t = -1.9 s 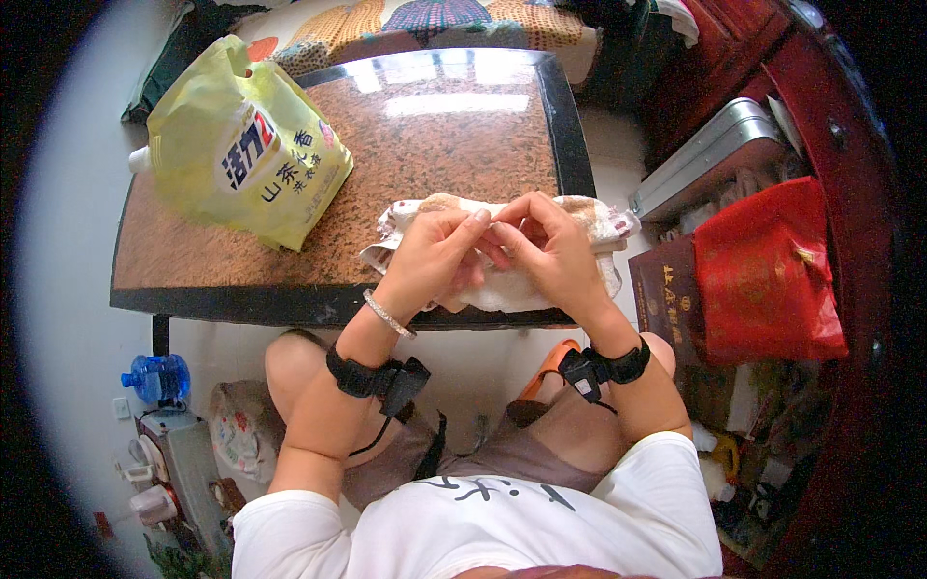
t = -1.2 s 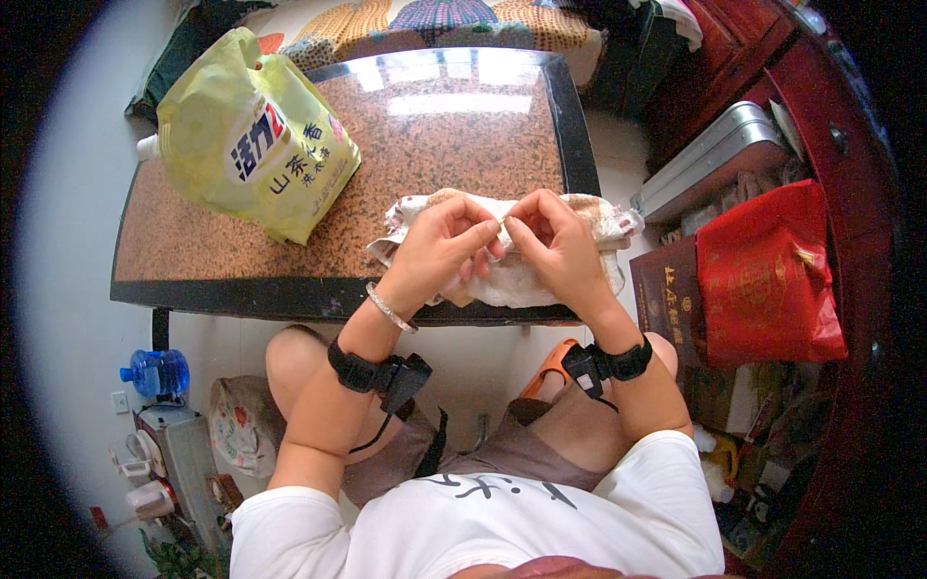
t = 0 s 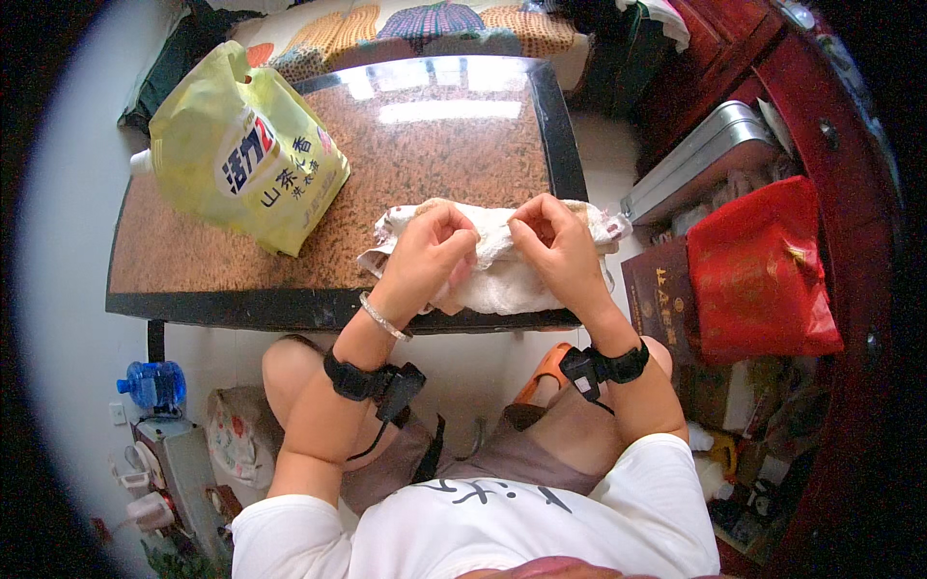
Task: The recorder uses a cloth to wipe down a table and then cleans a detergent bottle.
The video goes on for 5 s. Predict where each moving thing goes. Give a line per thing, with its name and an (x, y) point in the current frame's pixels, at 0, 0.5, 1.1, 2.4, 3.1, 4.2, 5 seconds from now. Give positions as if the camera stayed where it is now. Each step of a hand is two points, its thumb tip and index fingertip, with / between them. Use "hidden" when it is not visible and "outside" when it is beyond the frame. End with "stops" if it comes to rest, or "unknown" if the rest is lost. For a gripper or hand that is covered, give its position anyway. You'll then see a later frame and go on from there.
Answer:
stained white cloth: (497, 258) (497, 258) (497, 258) (497, 258) (504, 247) (464, 279) (457, 155)
left hand: (475, 232)/(472, 236) (480, 227)/(482, 229) (491, 232)/(487, 239) (444, 234)/(463, 229) (474, 264)/(488, 229) (439, 319)/(448, 271) (446, 155)/(453, 121)
right hand: (515, 224)/(521, 225) (519, 222)/(524, 225) (509, 229)/(512, 232) (544, 235)/(536, 247) (536, 245)/(535, 224) (455, 313)/(447, 260) (472, 140)/(445, 111)

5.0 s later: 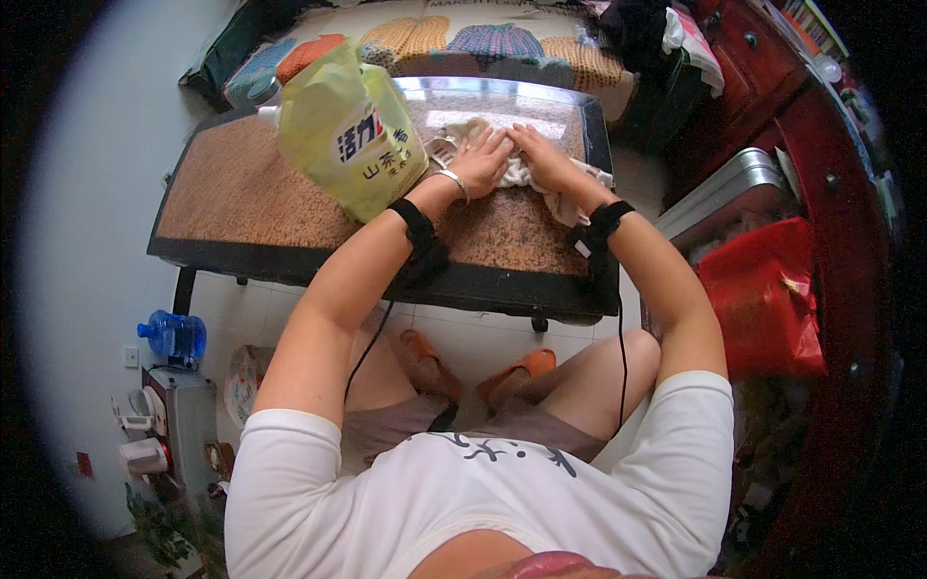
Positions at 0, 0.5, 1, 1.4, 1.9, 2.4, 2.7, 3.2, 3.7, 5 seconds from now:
stained white cloth: (513, 168) (530, 125) (531, 158) (520, 217) (405, 243) (378, 230) (498, 245) (542, 239) (502, 252) (501, 239)
left hand: (504, 166)/(513, 138) (520, 130)/(520, 104) (517, 173)/(521, 143) (504, 238)/(506, 214) (387, 269)/(377, 248) (356, 260)/(344, 235) (479, 275)/(469, 249) (512, 256)/(532, 223) (482, 271)/(480, 228) (489, 263)/(490, 218)
right hand: (526, 157)/(507, 129) (532, 109)/(517, 96) (533, 152)/(526, 129) (536, 249)/(525, 216) (420, 283)/(391, 252) (388, 257)/(361, 239) (515, 277)/(491, 252) (545, 261)/(534, 239) (489, 336)/(484, 333) (457, 369)/(458, 363)

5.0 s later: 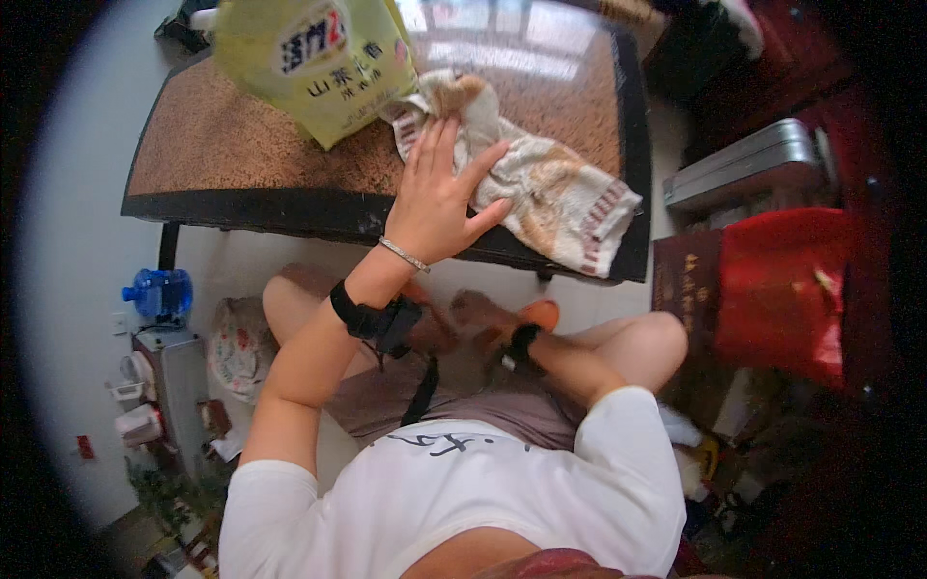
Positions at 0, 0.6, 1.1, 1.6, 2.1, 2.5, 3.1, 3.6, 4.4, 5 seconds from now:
stained white cloth: (514, 171) (492, 209) (518, 150) (538, 85) (539, 173) (560, 116) (492, 51) (480, 64) (481, 39) (453, 60)
yellow detergent pouch: (319, 61) (319, 61) (319, 61) (319, 61) (319, 61) (319, 61) (324, 59) (255, 90) (242, 106) (242, 106)
left hand: (499, 201)/(501, 145) (486, 242)/(490, 197) (525, 157)/(540, 122) (530, 100)/(534, 68) (546, 217)/(555, 169) (476, 119)/(470, 97) (295, 44)/(317, 48) (209, 116)/(232, 110) (241, 195)/(220, 189) (357, 176)/(366, 163)
right hand: (459, 315)/(460, 308) (550, 113)/(546, 104) (554, 205)/(539, 173) (568, 112)/(549, 92) (578, 198)/(575, 178) (572, 108)/(602, 111) (502, 44)/(504, 34) (466, 68)/(447, 60) (456, 39)/(462, 36) (455, 67)/(446, 54)

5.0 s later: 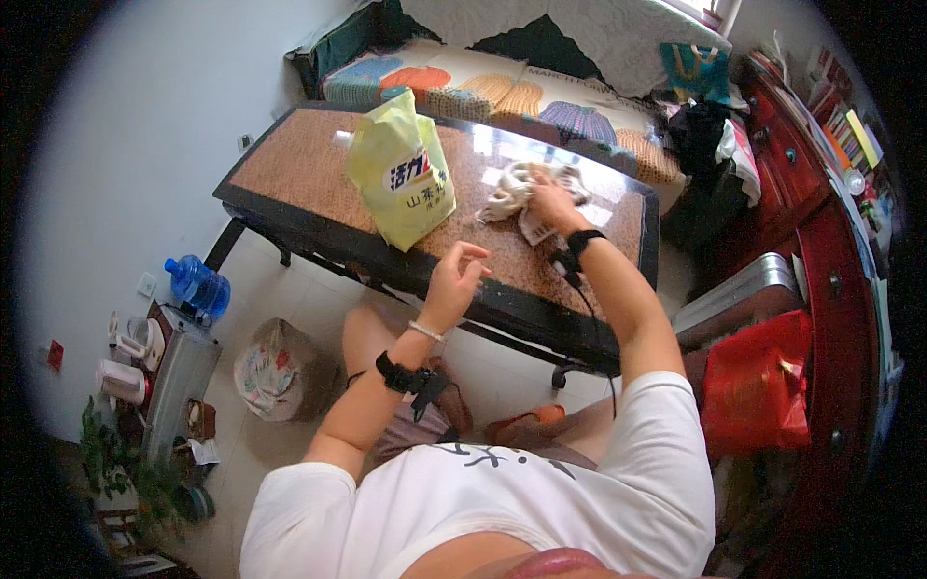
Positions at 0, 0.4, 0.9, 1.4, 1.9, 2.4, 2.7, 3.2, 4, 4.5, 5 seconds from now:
stained white cloth: (533, 197) (610, 295) (511, 232) (562, 242) (595, 282) (570, 264) (533, 223) (547, 284) (633, 248) (607, 208) (590, 332)
left hand: (474, 258)/(480, 252) (466, 273)/(473, 271) (454, 264)/(461, 260) (465, 275)/(470, 275) (541, 276)/(545, 267) (518, 248)/(522, 221) (483, 262)/(480, 234) (551, 286)/(548, 264) (580, 315)/(578, 286) (557, 304)/(554, 285) (504, 285)/(506, 270)
right hand: (534, 203)/(528, 191) (613, 303)/(617, 274) (501, 226)/(498, 208) (570, 232)/(576, 222) (601, 278)/(607, 264) (553, 260)/(556, 240) (514, 218)/(515, 202) (531, 286)/(533, 266) (639, 251)/(638, 232) (596, 206)/(598, 192) (578, 341)/(580, 315)

